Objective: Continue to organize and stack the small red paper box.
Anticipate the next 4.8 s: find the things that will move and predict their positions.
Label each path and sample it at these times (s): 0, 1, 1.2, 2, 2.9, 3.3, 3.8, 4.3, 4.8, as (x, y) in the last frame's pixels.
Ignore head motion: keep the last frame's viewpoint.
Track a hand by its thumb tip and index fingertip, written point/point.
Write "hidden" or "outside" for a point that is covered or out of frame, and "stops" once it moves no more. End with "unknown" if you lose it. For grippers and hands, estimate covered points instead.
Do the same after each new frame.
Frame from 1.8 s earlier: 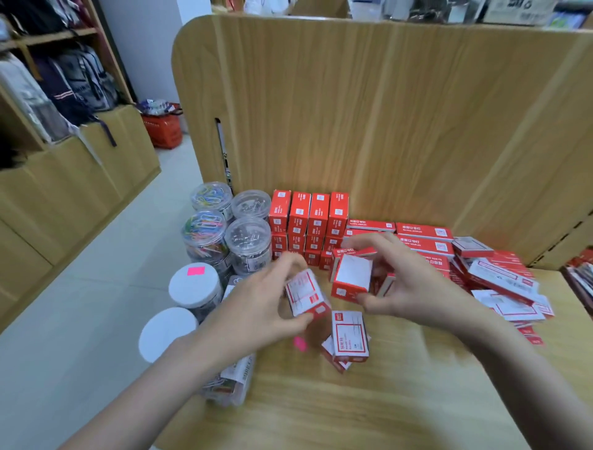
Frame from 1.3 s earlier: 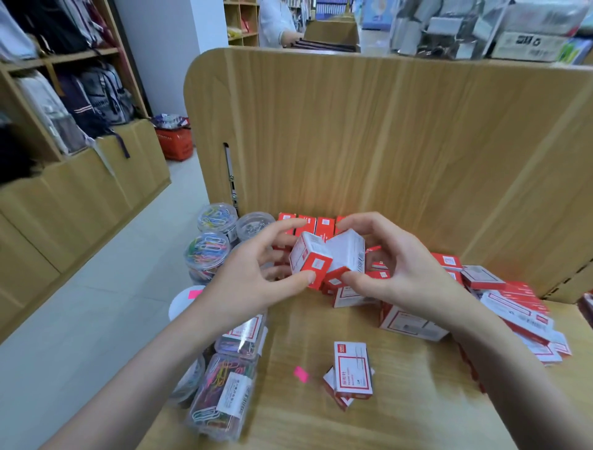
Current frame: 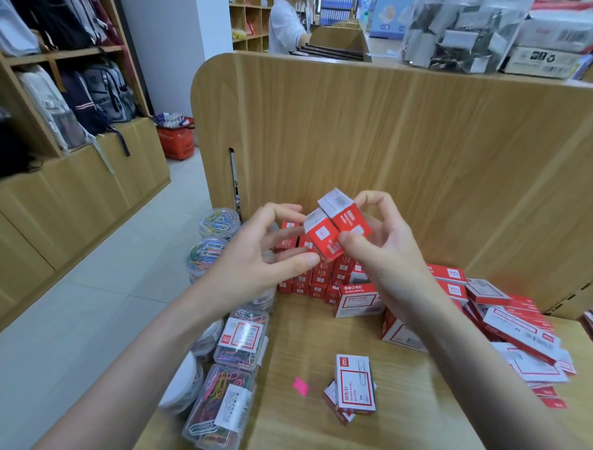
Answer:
small red paper clip box: (323, 235) (294, 218) stops
small red paper clip box: (345, 214) (314, 222) stops
small red paper clip box: (354, 383) (354, 383) (354, 383) (354, 383) (350, 383) (329, 357) (324, 359) (362, 265) (335, 228)
small red paper clip box: (337, 403) (337, 403) (337, 403) (337, 403) (389, 406) (369, 378) (346, 366) (390, 269) (356, 226)
left hand: (323, 260)/(308, 227) (295, 236)/(299, 189) (286, 240)/(294, 189) (279, 251)/(289, 219) (364, 414)/(371, 348) (331, 381)/(349, 336) (332, 390)/(347, 303) (303, 262)/(314, 231) (296, 258)/(323, 206)
right hand: (335, 238)/(346, 211) (309, 254)/(315, 206) (303, 252)/(310, 206) (335, 272)/(336, 239) (377, 435)/(368, 378) (357, 403)/(355, 338) (335, 395)/(336, 319) (357, 289)/(366, 244) (341, 264)/(350, 222)

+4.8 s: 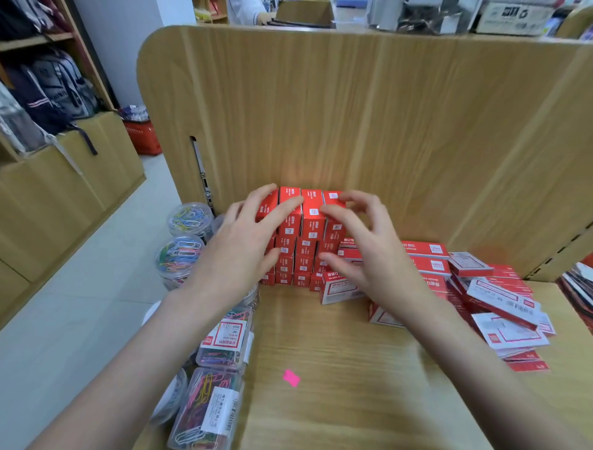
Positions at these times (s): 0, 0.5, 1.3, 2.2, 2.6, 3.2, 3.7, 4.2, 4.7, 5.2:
left hand: (274, 249)/(298, 192) (274, 254)/(289, 189) (276, 256)/(288, 189) (262, 268)/(275, 234) (281, 315)/(280, 299) (248, 273)/(254, 257) (260, 263)/(263, 239) (259, 264)/(265, 239) (266, 251)/(273, 234) (258, 250)/(267, 240)
right hand: (322, 251)/(327, 206) (309, 241)/(316, 195) (335, 250)/(320, 199) (333, 253)/(336, 201) (286, 340)/(295, 296) (285, 327)/(282, 284) (280, 323)/(261, 278) (292, 307)/(266, 264) (331, 247)/(336, 190) (321, 244)/(316, 188)

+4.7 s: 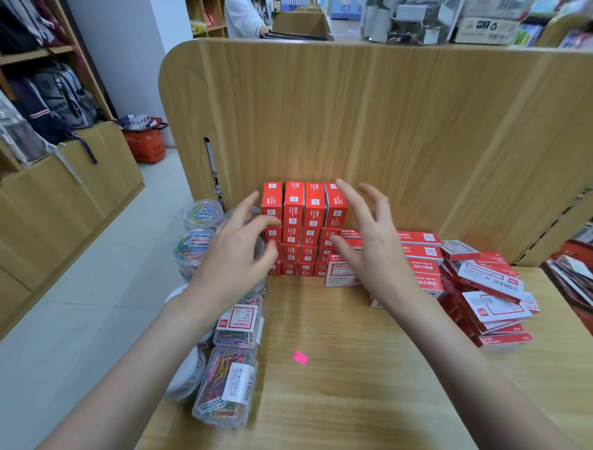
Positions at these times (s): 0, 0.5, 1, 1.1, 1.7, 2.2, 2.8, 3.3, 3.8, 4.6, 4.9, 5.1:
wide red and white staple box: (343, 271) (343, 271) (350, 269) (350, 269) (363, 267) (361, 261) stops
left hand: (275, 239)/(281, 224) (268, 239)/(276, 230) (316, 290)/(326, 273) (326, 299)/(336, 274) (351, 299)/(358, 276) (349, 293)/(355, 276) (349, 291)/(354, 272) (346, 292)/(352, 268) (350, 296)/(357, 262) (401, 293)/(394, 250) (395, 295)/(392, 251) (396, 295)/(385, 252)
right hand: (334, 235)/(338, 182) (325, 233)/(319, 181) (359, 280)/(366, 259) (366, 274)/(367, 258) (378, 273)/(382, 254) (380, 265)/(379, 251) (375, 247)/(371, 236) (409, 298)/(423, 235) (413, 300)/(418, 235) (436, 298)/(438, 256) (437, 293)/(439, 255) (443, 294)/(448, 274)

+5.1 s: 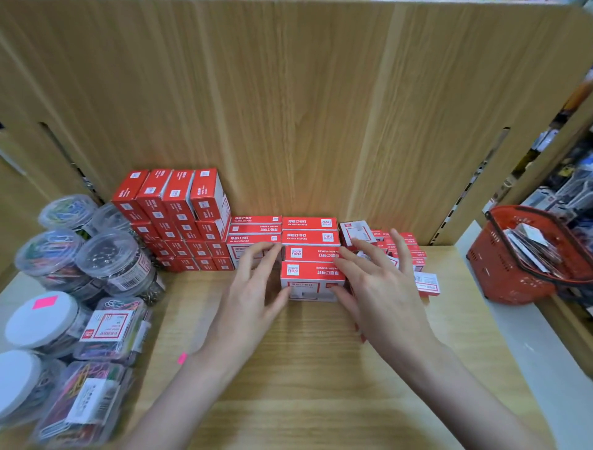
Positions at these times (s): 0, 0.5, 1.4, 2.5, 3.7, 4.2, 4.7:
bunch of slim red staple boxes: (374, 306) (374, 306) (374, 306) (400, 351) (387, 357) (416, 365) (441, 442)
slim red and white staple boxes: hidden hidden (383, 269) (397, 274) (374, 267) stops
left hand: (288, 288)/(280, 243) (292, 283)/(281, 247) (326, 278)/(321, 249) (398, 366)/(384, 314) (354, 366)/(366, 314) (370, 385)/(371, 333) (389, 404)/(387, 351)
right hand: (338, 284)/(341, 263) (340, 284)/(337, 269) (346, 230)/(369, 226) (397, 285)/(413, 269) (387, 374)/(382, 316) (417, 384)/(402, 328) outside/(416, 399)

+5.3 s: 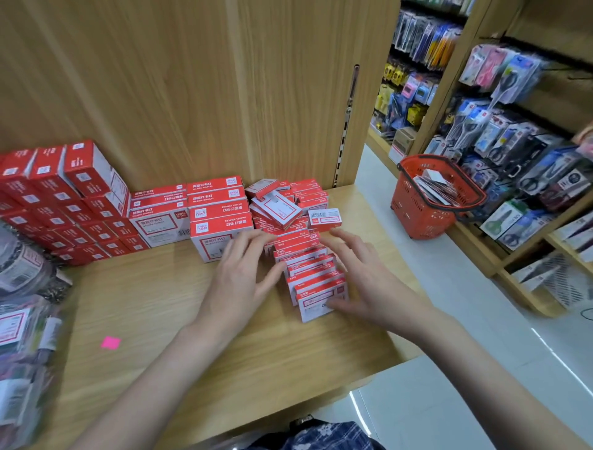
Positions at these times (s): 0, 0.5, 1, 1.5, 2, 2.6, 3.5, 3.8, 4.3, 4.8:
bunch of slim red staple boxes: (317, 286) (301, 271) (292, 272) stops
slim red and white staple boxes: (277, 208) (277, 208) (277, 208) (277, 208) (269, 208) (271, 215) (305, 292) stops
small flat red staple box: (263, 187) (263, 187) (263, 187) (263, 187) (272, 192) (271, 200) (311, 305) stops
left hand: (287, 262)/(274, 238) (297, 294)/(271, 238) (294, 295)/(260, 239) (239, 246)/(241, 222) (231, 236)/(238, 214) (221, 249)/(230, 226) (276, 311)/(278, 268) (300, 329)/(271, 253) (300, 324)/(268, 261) (298, 323)/(271, 270)
right hand: (320, 300)/(315, 233) (303, 292)/(314, 217) (292, 297)/(300, 222) (257, 190)/(260, 160) (277, 204)/(274, 189) (257, 209)/(279, 192) (307, 308)/(300, 279) (308, 315)/(310, 246) (310, 320)/(316, 246) (309, 312)/(310, 256)

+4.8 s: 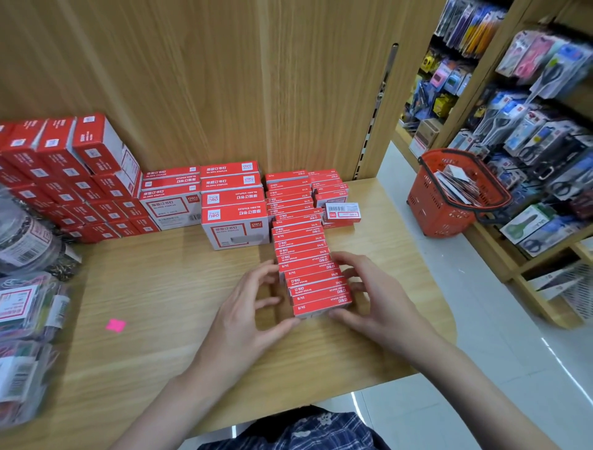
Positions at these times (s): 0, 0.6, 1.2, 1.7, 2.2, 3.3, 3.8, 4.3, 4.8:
left hand: (308, 324)/(283, 265) (282, 290)/(270, 246) (274, 218)/(252, 161) (261, 224)/(244, 158) (260, 225)/(244, 158) (258, 224)/(248, 158) (259, 224)/(245, 158) (295, 332)/(270, 256) (300, 308)/(285, 279)
right hand: (321, 312)/(327, 254) (333, 255)/(332, 225) (310, 194)/(300, 172) (311, 193)/(305, 167) (310, 200)/(303, 171) (309, 209)/(306, 166) (298, 190)/(292, 157) (323, 324)/(328, 240) (311, 310)/(331, 242)

